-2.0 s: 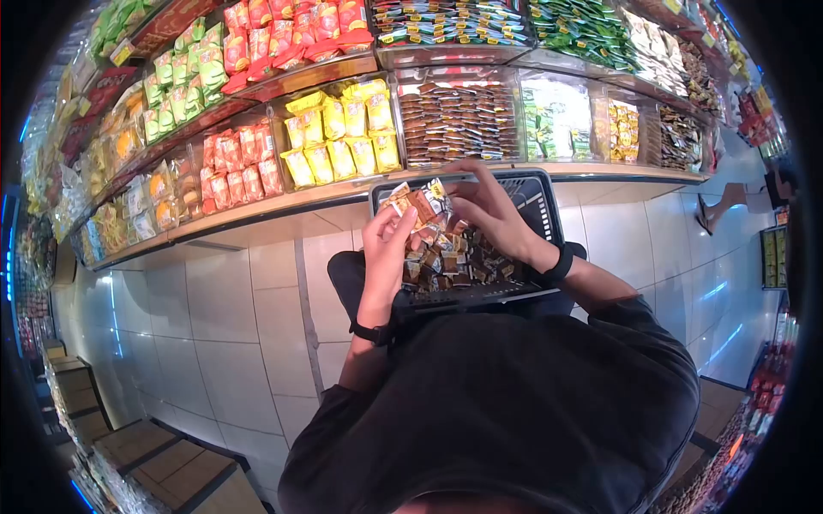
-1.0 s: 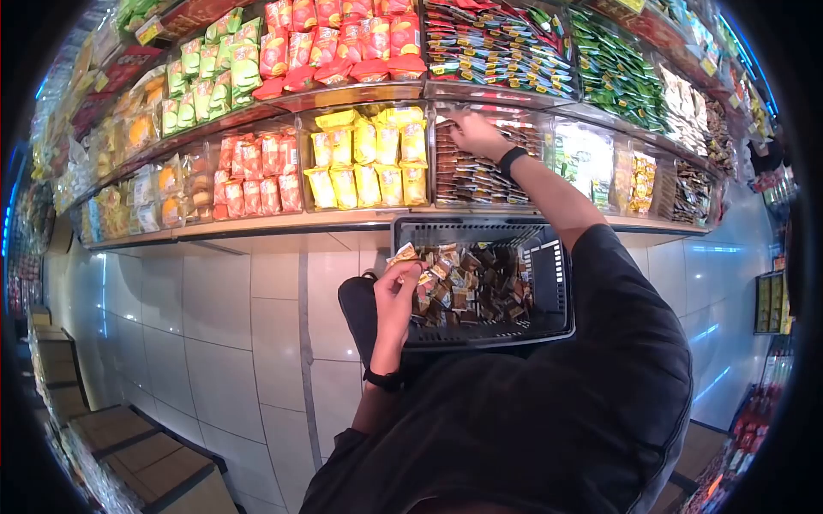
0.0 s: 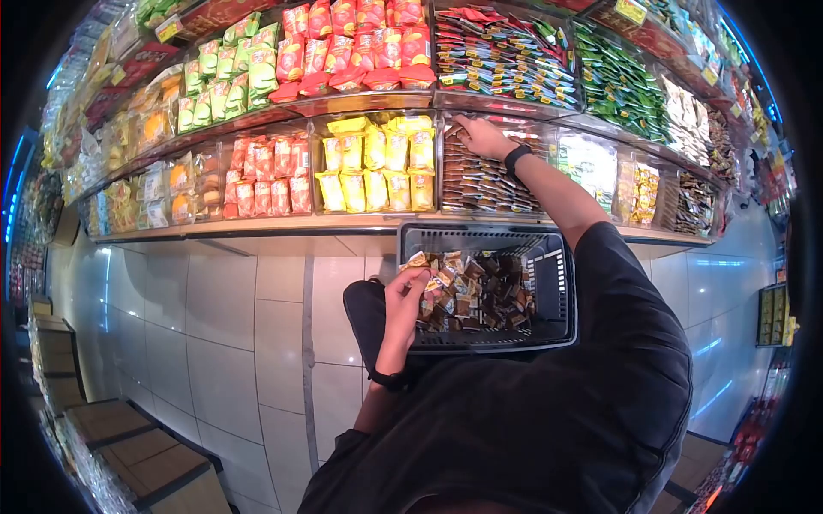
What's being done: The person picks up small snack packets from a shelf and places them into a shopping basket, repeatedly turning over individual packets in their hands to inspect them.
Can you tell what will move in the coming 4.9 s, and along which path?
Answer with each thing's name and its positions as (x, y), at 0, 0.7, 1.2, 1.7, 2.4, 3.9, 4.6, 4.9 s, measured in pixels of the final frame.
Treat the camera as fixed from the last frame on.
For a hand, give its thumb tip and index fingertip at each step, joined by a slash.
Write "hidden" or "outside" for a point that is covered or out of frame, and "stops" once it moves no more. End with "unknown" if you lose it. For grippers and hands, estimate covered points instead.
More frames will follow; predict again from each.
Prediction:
brown snack packet: (415, 262) (423, 263) (421, 264) (430, 264) (507, 284) (526, 277) (496, 126) (484, 132)
left hand: (425, 274)/(434, 274) (428, 272)/(437, 272) (428, 274)/(437, 273) (431, 283)/(443, 272) (499, 297)/(491, 269) (520, 295)/(513, 277) (465, 278)/(464, 263) (453, 273)/(451, 258)
right hand: (464, 136)/(455, 119) (457, 138)/(457, 133) (468, 140)/(461, 130) (462, 139)/(468, 122) (525, 287)/(522, 284) (534, 305)/(542, 290) (494, 131)/(489, 124) (490, 133)/(485, 130)

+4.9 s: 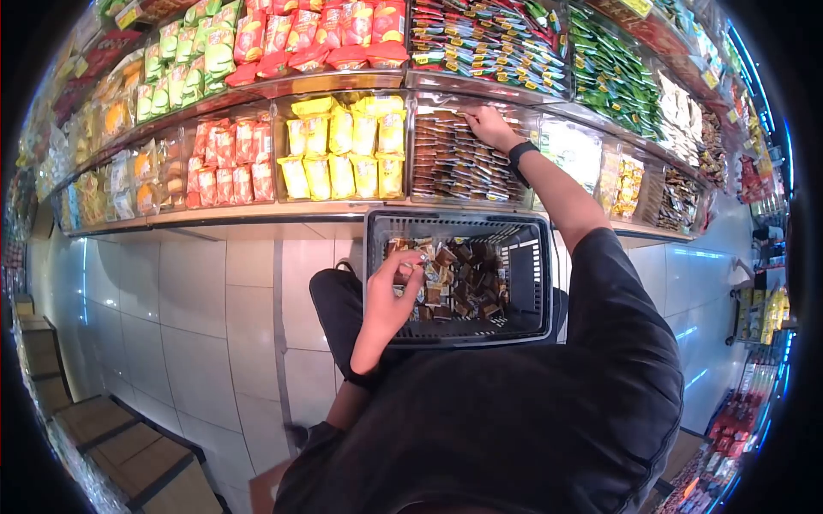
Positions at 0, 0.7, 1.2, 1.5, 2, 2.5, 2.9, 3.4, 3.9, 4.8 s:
brown snack packet: hidden hidden hidden hidden (458, 275) (458, 276) (478, 258) (482, 272) (462, 301) (475, 300)
brown snack packet: hidden hidden hidden hidden (428, 281) (441, 289) (448, 292) (450, 303) (436, 309) (446, 308)
brown snack packet: hidden hidden hidden hidden hidden hidden (440, 313) (441, 327) (437, 331) (439, 337)
left hand: (420, 271)/(418, 255) (390, 276)/(394, 264) (382, 286)/(387, 279) (383, 289)/(390, 280) (406, 267)/(423, 262) (433, 266)/(453, 267) (450, 277)/(459, 268) (451, 283)/(464, 281) (452, 284)/(451, 284) (456, 289)/(459, 295)
right hand: (467, 116)/(462, 113) (414, 289)/(408, 257) (406, 312)/(388, 286) (393, 304)/(391, 298) (445, 281)/(434, 276) (457, 282)/(452, 259) (486, 264)/(476, 261) (497, 270)/(496, 275) (482, 324)/(477, 324) (492, 291)/(487, 289)

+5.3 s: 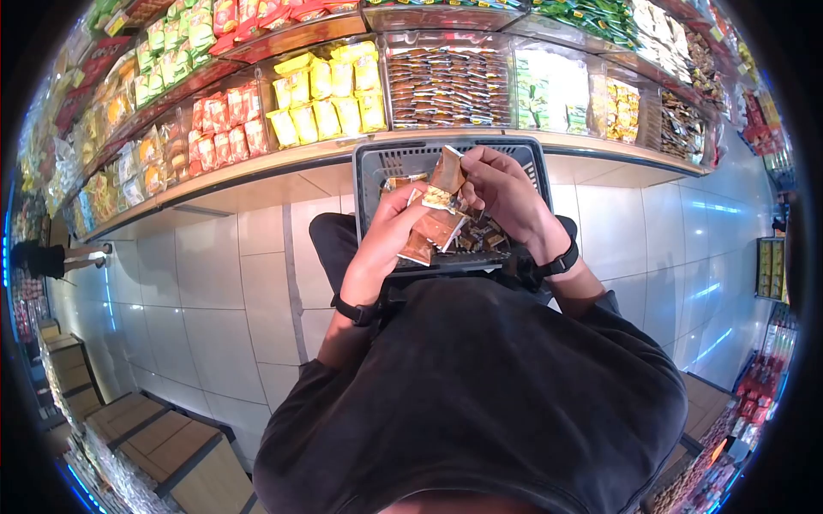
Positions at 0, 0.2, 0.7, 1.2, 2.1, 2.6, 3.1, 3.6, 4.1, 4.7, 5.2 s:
brown snack packet: (445, 177) (445, 180) (453, 193) (453, 194) (452, 40) hidden hidden hidden hidden hidden hidden
brown snack packet: (438, 226) (439, 228) (437, 237) (428, 234) (407, 204) (409, 199) (425, 203) (443, 204) (452, 200) (455, 178) (483, 35)
brown snack packet: hidden hidden hidden hidden hidden hidden hidden (415, 208) (421, 219) (434, 214) (422, 211)
brown snack packet: (415, 248) (415, 248) (412, 256) (409, 250) (394, 223) (394, 218) (412, 226) (399, 229) (410, 248) (417, 242) (405, 234)
left hand: (430, 197)/(444, 196) (428, 196)/(442, 198) (430, 199)/(447, 205) (432, 209)/(432, 212) (403, 185)/(408, 191) (403, 175)/(410, 183) (419, 175)/(430, 182) (390, 173)/(419, 187) (446, 217)/(438, 205) (444, 207)/(438, 207) (421, 197)/(426, 199)
right hand: (471, 160)/(462, 165) (468, 161)/(459, 167) (474, 167)/(462, 164) (464, 169)/(450, 163) (467, 52)/(455, 40) (458, 44)/(453, 38) (435, 206)/(438, 191) (478, 200)/(484, 197) (474, 186)/(475, 183) (466, 177)/(473, 178) (493, 50)/(484, 36)

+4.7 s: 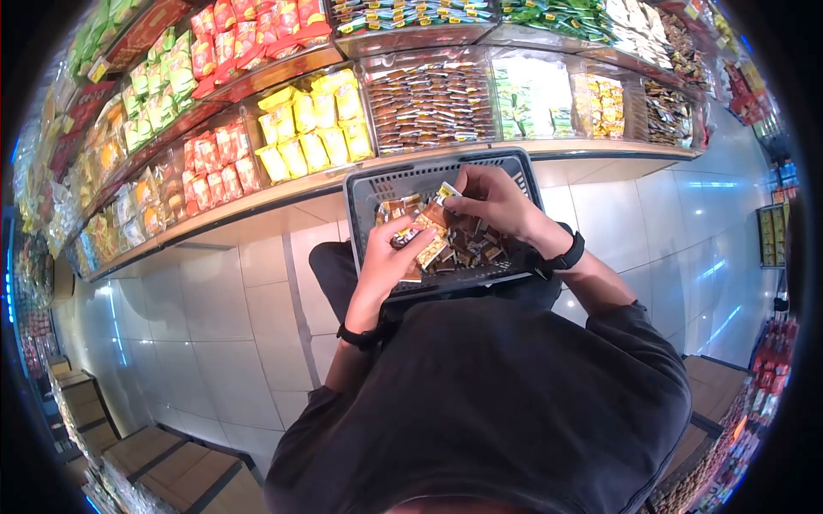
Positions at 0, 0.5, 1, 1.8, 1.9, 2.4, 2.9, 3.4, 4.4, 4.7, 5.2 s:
brown snack packet: (440, 206) (457, 51) hidden hidden hidden hidden hidden hidden hidden hidden hidden
brown snack packet: (424, 242) (413, 238) (398, 227) (422, 222) (426, 214) (429, 250) (432, 242) (432, 206) (469, 53) hidden hidden
brown snack packet: (410, 270) (398, 262) (384, 249) (401, 260) (398, 258) (411, 280) (411, 276) (407, 228) (392, 216) (400, 219) (391, 221)
left hand: (433, 234)/(428, 234) (411, 224)/(416, 226) (389, 217)/(400, 216) (415, 213)/(399, 181) (409, 211)/(400, 187) (418, 204)/(459, 205) (420, 207)/(462, 203) (436, 230)/(421, 224) (408, 215)/(405, 202) (415, 218)/(411, 204) (407, 219)/(408, 208)
right hand: (450, 203)/(458, 203) (470, 64)/(459, 52) (461, 68)/(451, 56) (440, 236)/(442, 228) (445, 228)/(448, 222) (441, 280)/(445, 281) (449, 268)/(457, 267) (452, 222)/(445, 194) (480, 62)/(468, 52) (475, 65)/(471, 63) (474, 65)/(472, 66)

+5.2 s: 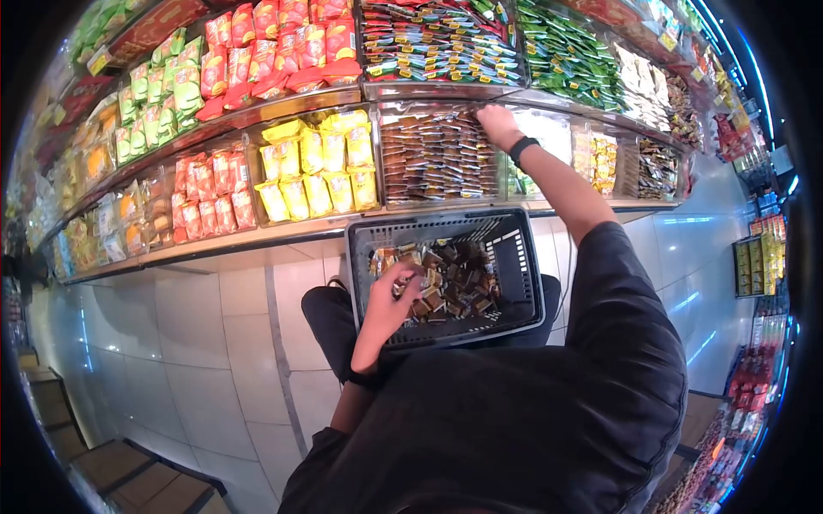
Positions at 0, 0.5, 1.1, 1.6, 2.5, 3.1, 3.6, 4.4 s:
brown snack packet: (403, 284) (419, 291) (444, 302) (467, 317) (465, 291) (429, 283) (418, 240) (389, 113)
left hand: (419, 283)/(420, 272) (421, 265)/(415, 248) (436, 270)/(438, 252) (476, 311)/(481, 278) (447, 265)/(457, 243) (430, 263)/(417, 240) (396, 239)/(380, 217) (363, 257)/(352, 242)
right hand: (488, 121)/(485, 121) (421, 307)/(420, 313) (453, 315)/(440, 317) (491, 298)/(489, 306) (482, 305)/(466, 308) (441, 298)/(436, 272) (418, 247)/(424, 242) (403, 122)/(387, 111)

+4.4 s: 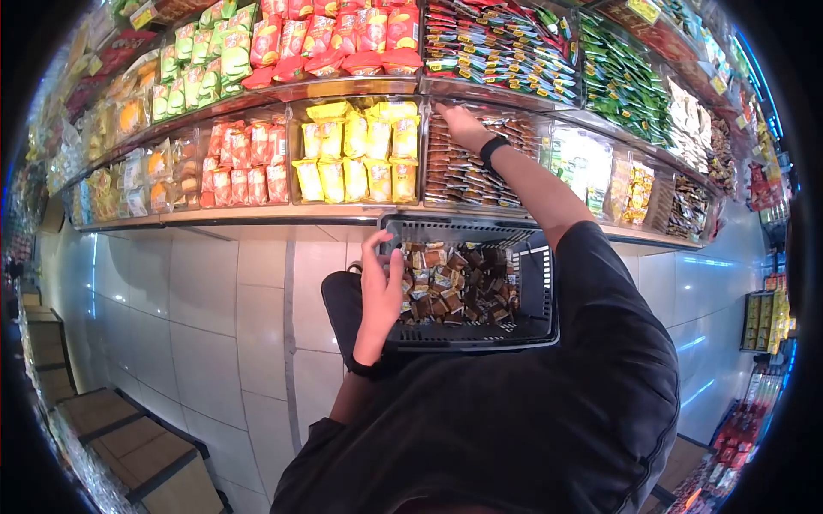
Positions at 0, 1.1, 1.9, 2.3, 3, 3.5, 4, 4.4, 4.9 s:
brown snack packet: hidden hidden (468, 292) (495, 285) (508, 312) (513, 310) (488, 310) (486, 285) (478, 108)
brown snack packet: hidden hidden hidden (468, 307) (477, 328) (474, 327) (453, 320) (455, 315) (430, 291)
left hand: (396, 252)/(387, 234) (429, 282)/(433, 277) (476, 276)/(482, 270) (478, 285)/(476, 283) (495, 299)/(490, 313) (487, 297)/(488, 307) (470, 294)/(478, 302) (462, 288)/(458, 286) (436, 271)/(441, 278)
right hand: (452, 121)/(437, 107) (434, 310)/(430, 295) (471, 305)/(466, 283) (501, 305)/(504, 271) (539, 334)/(532, 326) (537, 294)/(528, 294) (530, 319)/(528, 320) (513, 281)/(498, 277) (488, 123)/(482, 111)

